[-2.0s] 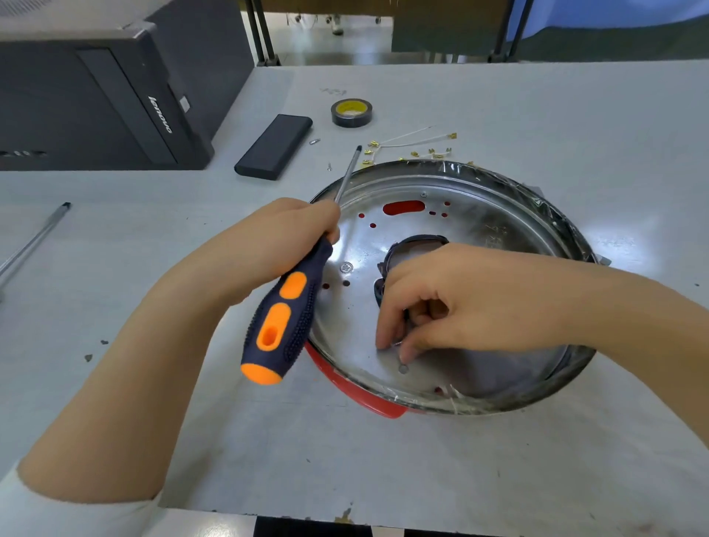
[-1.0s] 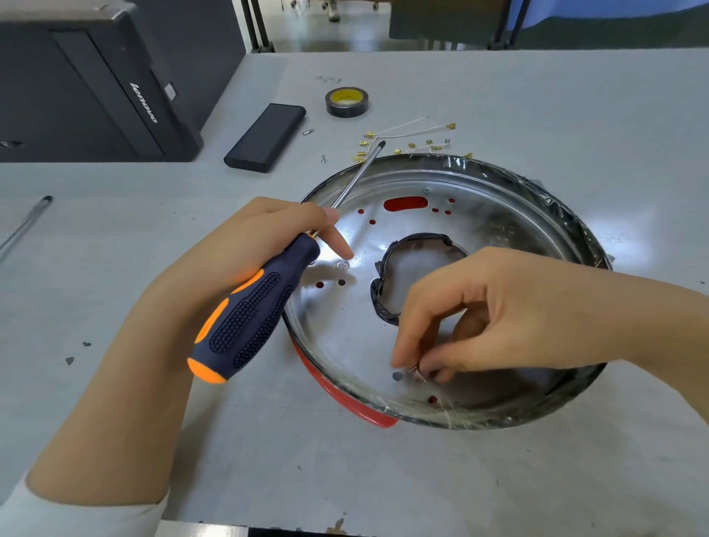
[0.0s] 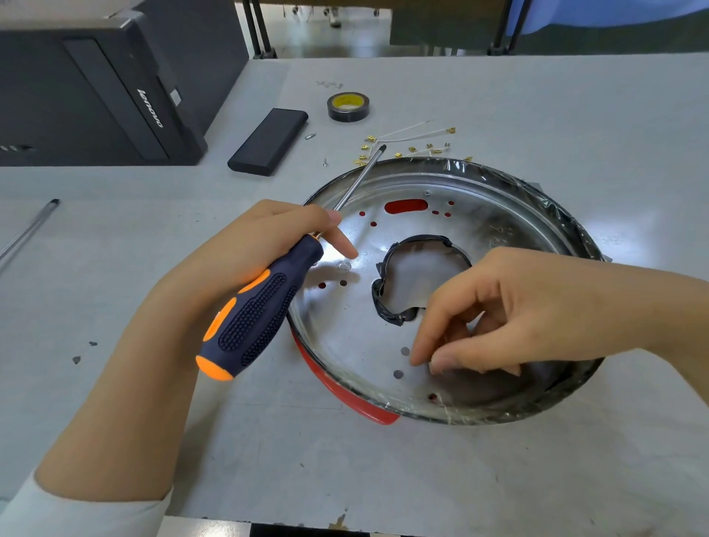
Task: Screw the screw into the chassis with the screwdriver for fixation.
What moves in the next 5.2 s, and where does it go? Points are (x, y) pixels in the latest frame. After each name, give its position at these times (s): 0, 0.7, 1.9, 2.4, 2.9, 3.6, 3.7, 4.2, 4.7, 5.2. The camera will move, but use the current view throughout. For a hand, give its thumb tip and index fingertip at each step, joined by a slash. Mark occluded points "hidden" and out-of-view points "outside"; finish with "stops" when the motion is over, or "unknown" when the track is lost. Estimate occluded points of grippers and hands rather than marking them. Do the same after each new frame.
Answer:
navy and orange screwdriver: (284, 277) (285, 277) (292, 275) (292, 275) (291, 276) (290, 276) (289, 275) (287, 270) (287, 271) (275, 250)
small silver screw: (429, 368) (432, 399) (430, 399) (431, 399) (430, 393) (428, 395) (428, 395) (392, 374) (359, 355) (327, 337)
right hand: (427, 364)/(404, 362) (416, 398)/(411, 408) (421, 396)/(417, 397) (426, 391)/(420, 408) (428, 377)/(427, 399) (429, 384)/(423, 404) (430, 383)/(424, 402) (423, 388)/(413, 405) (436, 390)/(411, 399) (421, 335)/(392, 300)

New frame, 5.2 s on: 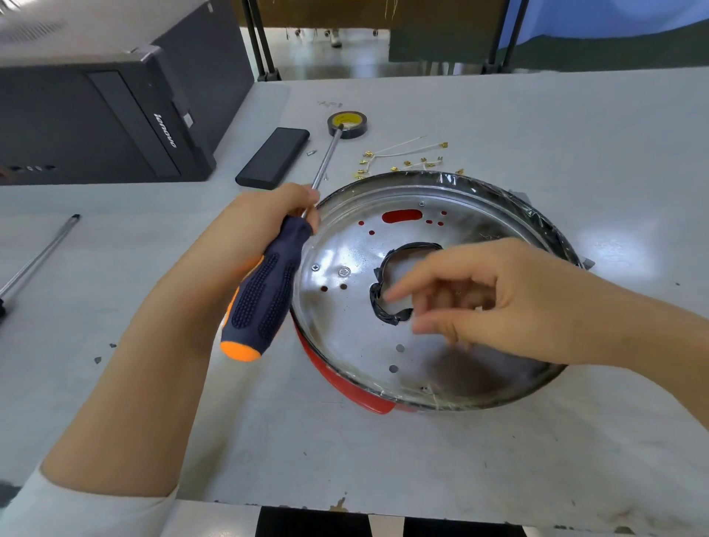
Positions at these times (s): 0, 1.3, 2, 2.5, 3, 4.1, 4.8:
navy and orange screwdriver: (279, 257) (645, 113) (699, 73) (618, 77) (566, 111) (557, 115) (562, 112)
round metal chassis with red base: (436, 292) (425, 291) (449, 335) (460, 326) (462, 336) (476, 354) (476, 354)
left hand: (321, 195)/(317, 231) (308, 305)/(290, 237) (310, 294)/(321, 250) (328, 271)/(339, 230) (339, 272)/(345, 230) (322, 326)/(354, 278) (321, 339)/(357, 277)
right hand: (410, 329)/(383, 298) (585, 83)/(601, 96) outside/(606, 99) outside/(537, 101) (524, 34)/(502, 134) (516, 43)/(494, 142) (515, 46)/(499, 137)

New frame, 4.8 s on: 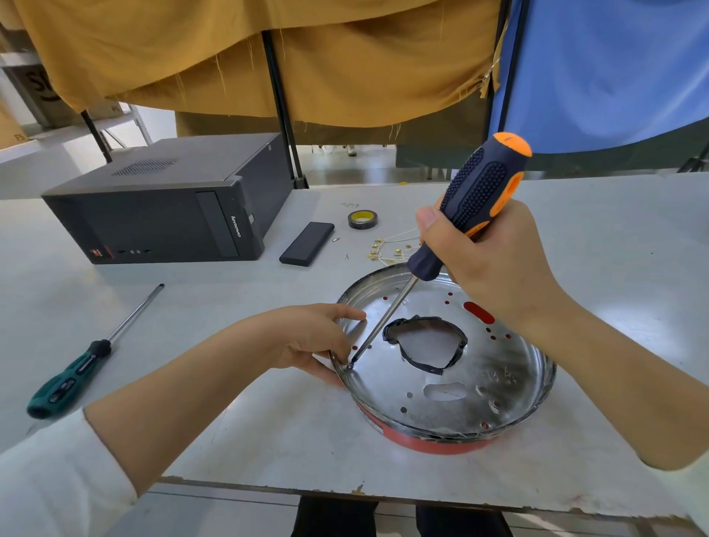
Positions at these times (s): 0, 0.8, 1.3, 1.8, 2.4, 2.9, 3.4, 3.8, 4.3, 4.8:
navy and orange screwdriver: (449, 229) (449, 231) (452, 232) (450, 228) (398, 216) (369, 215) (369, 213) (360, 214) (364, 209) (357, 209)
left hand: (346, 364)/(370, 323) (345, 365)/(369, 322) (344, 366)/(370, 325) (354, 364)/(350, 359) (353, 360)/(345, 349) (355, 356)/(341, 350) (344, 309)/(347, 274) (345, 317)/(356, 299) stops
right hand: (423, 211)/(431, 237) (422, 213)/(427, 238) (426, 214)/(424, 240) (422, 208)/(427, 233) (358, 204)/(389, 217) (322, 209)/(362, 201) (326, 211)/(350, 169) (325, 223)/(350, 165) (318, 218)/(343, 161) (340, 224)/(326, 170)

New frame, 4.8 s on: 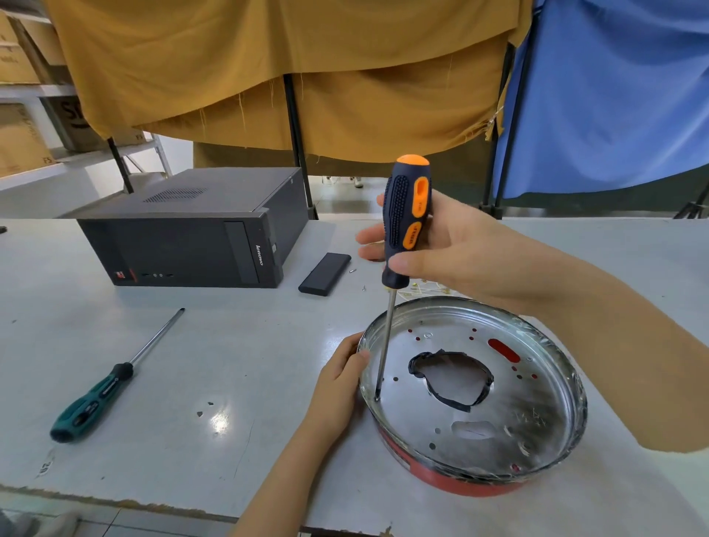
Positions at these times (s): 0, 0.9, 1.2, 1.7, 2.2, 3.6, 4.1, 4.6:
right hand: (383, 263)/(373, 214) (389, 261)/(376, 217) (378, 262)/(377, 213) (374, 266)/(368, 212) (381, 267)/(366, 223) (364, 263)/(361, 226) (354, 262)/(366, 225) (358, 253)/(381, 221)

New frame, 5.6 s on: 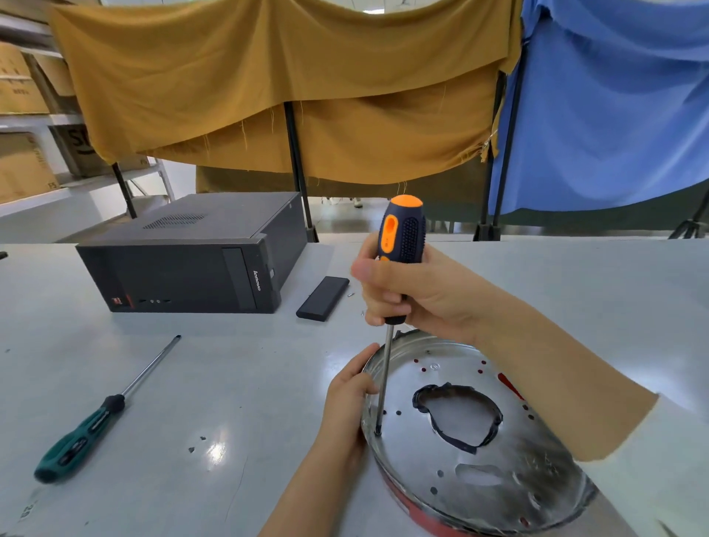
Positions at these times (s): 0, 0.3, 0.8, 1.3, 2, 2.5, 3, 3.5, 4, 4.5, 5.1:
navy and orange screwdriver: (397, 290) (400, 291) (397, 290) (390, 286) (391, 288) (417, 299) (401, 292) (398, 291) (386, 290) (378, 292) (386, 292)
left hand: (379, 389)/(386, 350) (377, 393)/(387, 354) (379, 388)/(387, 351) (380, 388)/(384, 350) (379, 387)/(380, 350) (376, 393)/(381, 350) (379, 395)/(381, 351) (381, 386)/(381, 349) (386, 380)/(383, 349) (399, 376)/(397, 349) (389, 383)/(386, 349)
right hand: (347, 274)/(367, 275) (346, 270)/(368, 271) (360, 225)/(378, 241) (365, 249)/(372, 229) (362, 269)/(383, 232) (411, 284)/(379, 239) (388, 275)/(363, 222) (361, 257)/(398, 239) (353, 272)/(370, 247) (385, 287)/(357, 243) (347, 280)/(369, 254)

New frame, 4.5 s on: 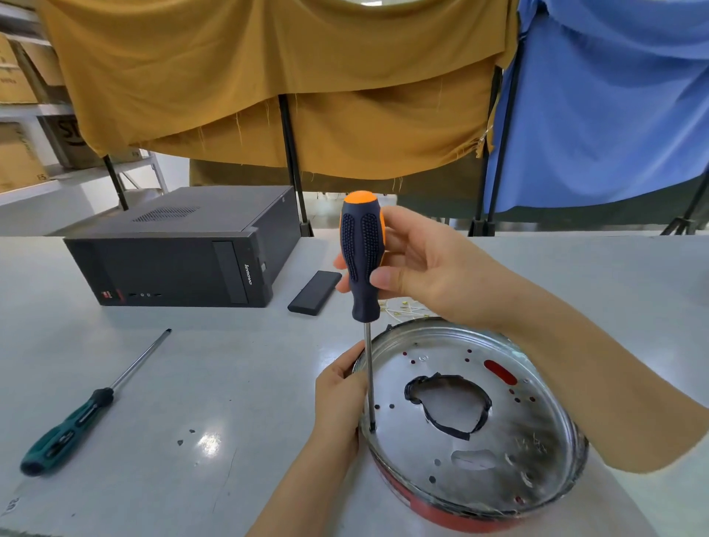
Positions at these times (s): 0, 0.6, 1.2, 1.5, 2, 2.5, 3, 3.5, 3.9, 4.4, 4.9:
navy and orange screwdriver: (364, 285) (372, 284) (382, 288) (393, 285) (458, 216) (453, 340) (448, 346) (447, 347) (453, 339) (446, 335) (442, 343)
round metal chassis with red base: (469, 422) (467, 423) (466, 423) (467, 422) (464, 422) (453, 425) (454, 432) (452, 431) (438, 431) (440, 438) (440, 438)
small silver screw: (372, 431) (373, 431) (375, 431) (375, 432) (355, 426) stops
small silver screw: (343, 289) (343, 289) (343, 289) (343, 289) (343, 289) (343, 289) (343, 289) (347, 288) (362, 310) (407, 378) (393, 384)
left hand: (387, 369)/(386, 342) (378, 376)/(375, 342) (373, 379)/(373, 343) (370, 384)/(373, 343) (361, 390)/(371, 345) (341, 346)/(354, 335) (357, 305)/(351, 298) (353, 305)/(347, 308) (374, 304)/(365, 308) (399, 356)/(398, 372) (381, 351)/(387, 360)
right hand: (372, 280)/(344, 235) (333, 272)/(355, 247) (335, 263)/(354, 263) (357, 243)/(376, 261) (418, 197)/(412, 211) (449, 357)/(433, 347) (444, 360)/(427, 347) (448, 363)/(428, 344) (437, 365)/(429, 337) (407, 360)/(421, 329) (402, 376)/(419, 339)

